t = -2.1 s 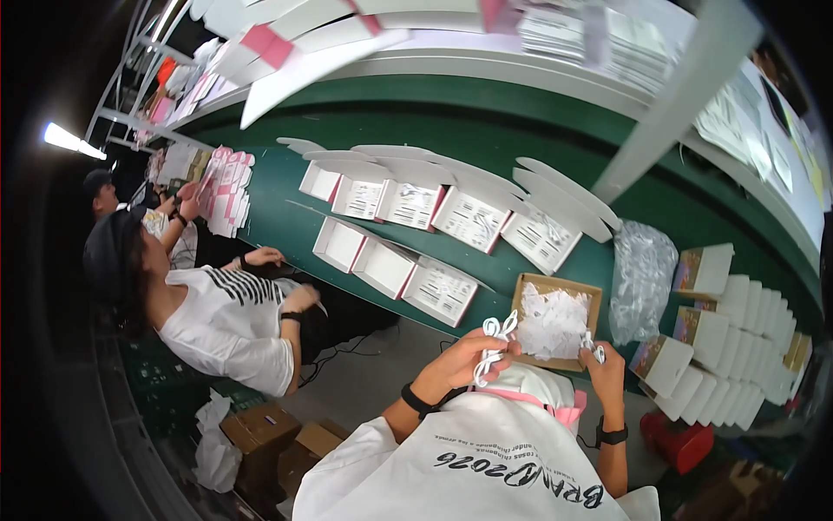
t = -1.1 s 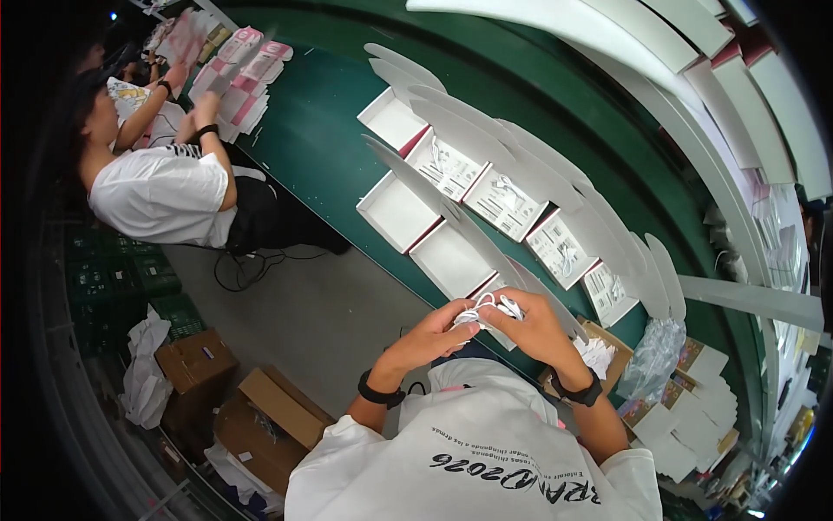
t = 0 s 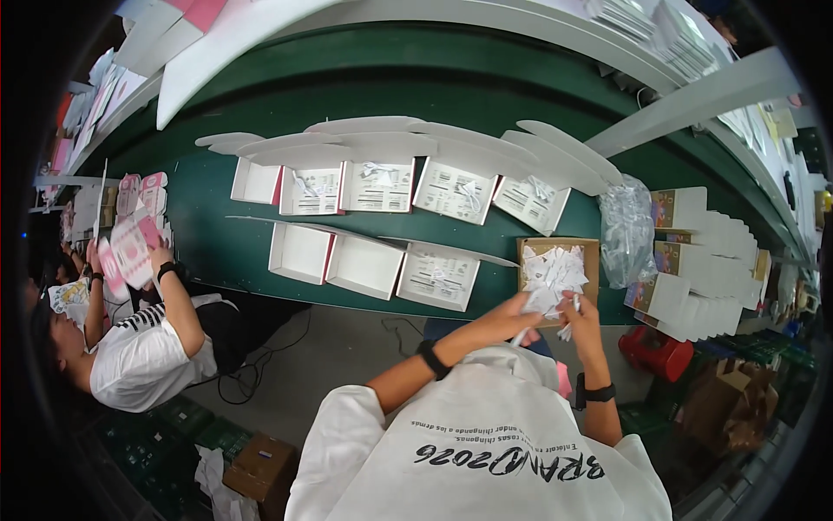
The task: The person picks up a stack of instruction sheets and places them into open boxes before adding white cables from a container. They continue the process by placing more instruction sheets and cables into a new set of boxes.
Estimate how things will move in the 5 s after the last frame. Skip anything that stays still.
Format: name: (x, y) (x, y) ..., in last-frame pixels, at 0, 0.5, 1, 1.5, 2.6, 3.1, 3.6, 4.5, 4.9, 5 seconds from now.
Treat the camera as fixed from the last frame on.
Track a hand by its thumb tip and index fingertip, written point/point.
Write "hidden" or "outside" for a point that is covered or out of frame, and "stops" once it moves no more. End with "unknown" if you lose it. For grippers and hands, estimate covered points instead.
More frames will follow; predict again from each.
stack of instruction sheets: hidden (748, 112) (748, 112) (748, 112) (717, 81) (751, 105) (751, 302) (391, 351) (297, 329) (290, 323)
instruction sheet: hidden hidden hidden hidden hidden hidden hidden (405, 288) (366, 286) (374, 277)
left hand: (537, 319)/(538, 308) (486, 311)/(489, 303) unknown
right hand: (564, 304)/(559, 299) (580, 293)/(576, 290) (723, 159)/(714, 145) (717, 95)/(714, 77) (700, 71)/(690, 43) (739, 83)/(734, 71) (748, 268)/(739, 238) (418, 326)/(424, 329) (381, 283)/(372, 287) (376, 283)/(368, 288)

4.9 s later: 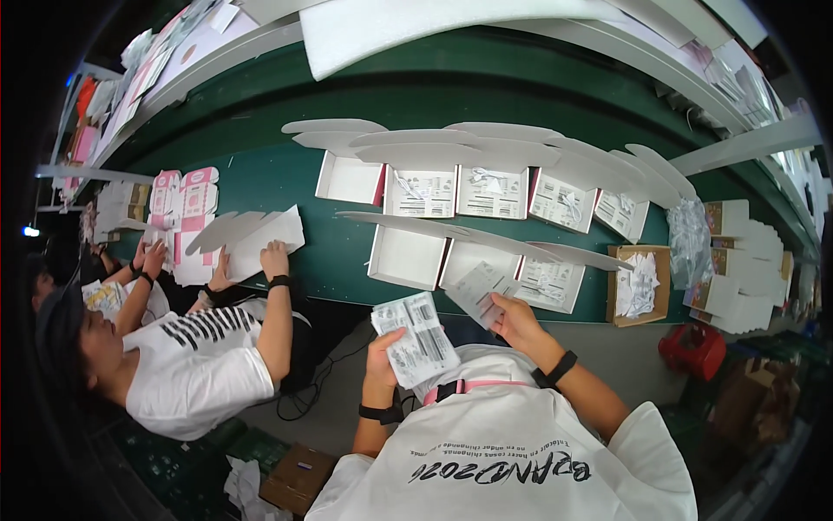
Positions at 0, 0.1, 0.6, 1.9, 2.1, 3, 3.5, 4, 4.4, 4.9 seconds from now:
stack of instruction sheets: (415, 339) (407, 333) (408, 321) (377, 330) (377, 348) (700, 294) (777, 116) (788, 160) stops
instruction sheet: (482, 292) (490, 282) (478, 273) stops
instruction sheet: hidden hidden hidden (323, 166) (326, 175) (351, 180) stops
left hand: (403, 330)/(422, 312) (396, 326)/(416, 309) (395, 317)/(413, 303) (357, 324)/(371, 305) (356, 344)/(366, 326) (590, 307)/(596, 287) (624, 320)/(625, 316) (613, 305)/(613, 305) (610, 293)/(605, 281) (620, 278)/(620, 260)
right hand: (498, 289)/(485, 293) (492, 289)/(479, 294) (443, 310)/(446, 315) (349, 149)/(345, 145) (340, 161)/(339, 161) (702, 299)/(694, 282) (775, 116)/(768, 109) (780, 196)/(776, 184) (641, 287)/(639, 273) (631, 277)/(632, 262)

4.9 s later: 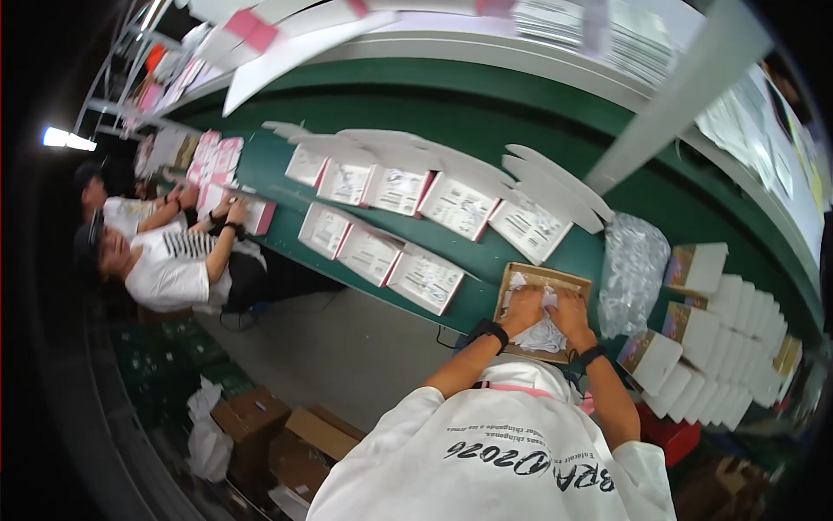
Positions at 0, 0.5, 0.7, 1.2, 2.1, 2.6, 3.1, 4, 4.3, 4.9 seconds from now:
handful of white paper tags: (548, 300) (550, 310) (540, 320) (530, 342) (363, 348) (328, 328) (324, 327) (294, 305) (276, 301) (280, 307)
white triangular paper tag: hidden hidden hidden hidden hidden hidden hidden (289, 220) (282, 168) hidden
left hand: (539, 307)/(543, 287) (548, 310)/(556, 303) (547, 304)/(558, 302) (533, 318)/(547, 322) (371, 342)/(384, 348) (331, 314)/(344, 317) (327, 311)/(340, 316) (300, 294)/(309, 295) (276, 306)/(287, 304) (282, 303)/(290, 297)
right hand: (550, 308)/(556, 292) (555, 312)/(559, 304) (548, 316)/(549, 308) (547, 321)/(538, 310) (376, 332)/(382, 329) (360, 274)/(363, 276) (332, 290)/(339, 293) (288, 219)/(293, 223) (284, 164)/(290, 169) (323, 173)/(328, 170)

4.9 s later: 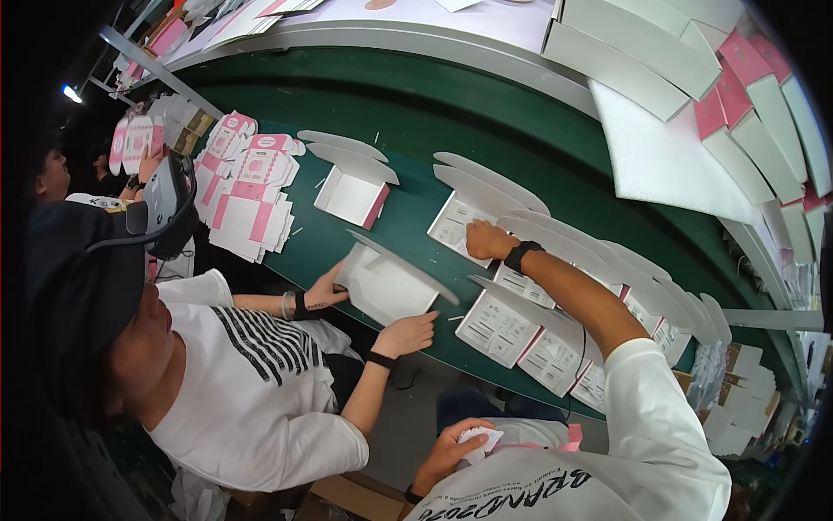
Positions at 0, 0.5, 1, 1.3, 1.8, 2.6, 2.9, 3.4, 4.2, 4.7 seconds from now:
handful of white paper tags: (479, 443) (476, 429) (570, 431) (627, 431) (647, 390) hidden hidden hidden hidden hidden
bunch of coiled white cables: hidden hidden hidden hidden hidden (642, 421) (625, 437) (627, 439) (643, 440) (608, 454)
coiled white cables: hidden hidden hidden hidden hidden hidden hidden hidden (664, 437) (633, 454)
left hand: (486, 439)/(492, 429) (486, 423)/(491, 412) (582, 423)/(586, 418) (638, 426)/(637, 423) (644, 402)/(647, 393) (647, 420)/(647, 416) (632, 431)/(633, 428) (635, 433)/(632, 432) (645, 440)/(645, 435) (618, 452)/(618, 451)
right hand: (472, 240)/(472, 235) (480, 240)/(471, 240) (612, 427)/(604, 417) (640, 440)/(633, 434) (654, 408)/(656, 396) (648, 407)/(651, 400) (652, 409)/(652, 406) (640, 420)/(638, 416) (662, 422)/(655, 422) (625, 454)/(624, 450)

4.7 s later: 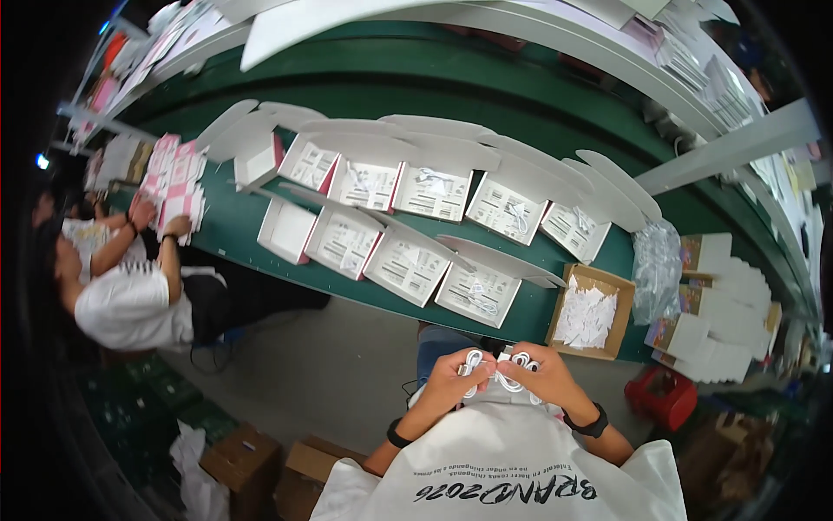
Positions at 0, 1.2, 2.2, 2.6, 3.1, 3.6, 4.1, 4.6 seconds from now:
open white and pink box: (575, 229) (575, 229) (575, 229) (575, 229) (575, 229) (586, 224) (673, 271) (699, 222)
open white and pink box: (505, 208) (505, 208) (505, 208) (505, 208) (505, 208) (518, 215) (601, 265) (664, 262)
bunch of coiled white cables: (474, 369) (335, 259) hidden hidden hidden hidden hidden hidden
coiled white cables: (515, 371) (437, 310) (305, 251) (515, 335) (559, 236) hidden hidden hidden
left hand: (489, 366)/(492, 366) (336, 271)/(334, 263) (311, 282)/(321, 275) (377, 295)/(385, 286) (440, 301)/(440, 292) (450, 315)/(446, 307) (452, 298)/(451, 291) (452, 308)/(450, 303)
right hand: (499, 369)/(503, 365) (421, 305)/(421, 304) (307, 254)/(318, 238) (527, 350)/(522, 348) (557, 236)/(563, 243) (546, 219)/(550, 235) (635, 269)/(638, 274) (682, 249)/(682, 243)

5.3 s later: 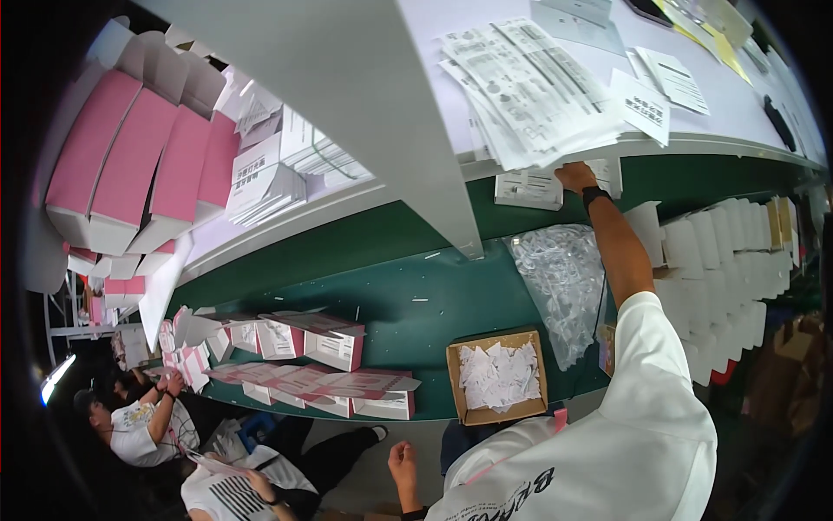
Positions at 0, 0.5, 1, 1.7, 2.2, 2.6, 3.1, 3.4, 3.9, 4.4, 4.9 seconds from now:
open white and pink box: (600, 177) (557, 174) stops
open white and pink box: (528, 188) (486, 182) stops
open white and pink box: (333, 346) (333, 346) (337, 328) (402, 198) stops
open white and pink box: (383, 401) (383, 401) (392, 385) (357, 250) (327, 233) stops
open white and pink box: (328, 397) (328, 397) (328, 397) (328, 397) (328, 397) (329, 390) (416, 315) (432, 311) (448, 287) (428, 293) (428, 293)
open white and pink box: (289, 392) (289, 392) (289, 392) (289, 392) (289, 392) (289, 392) (341, 369) (354, 325) (372, 298) stops
left hand: (407, 445)/(408, 443) (394, 427)/(395, 425) (410, 400)/(417, 402) (377, 264)/(384, 265) (385, 372)/(390, 365) (289, 402)/(292, 403) (356, 383)/(368, 384) (373, 343)/(386, 343) (393, 316)/(403, 317) (310, 391)/(316, 389) (282, 392)/(289, 394)
right hand: (557, 171)/(563, 169) (512, 285)/(527, 290) (359, 306)/(387, 305) (445, 234)/(453, 227) (416, 363)/(415, 351) (358, 380)/(368, 367) (463, 296)/(470, 283) (475, 278)/(479, 261) (475, 296)/(489, 279) (430, 313)/(432, 304) (323, 344)/(338, 335)

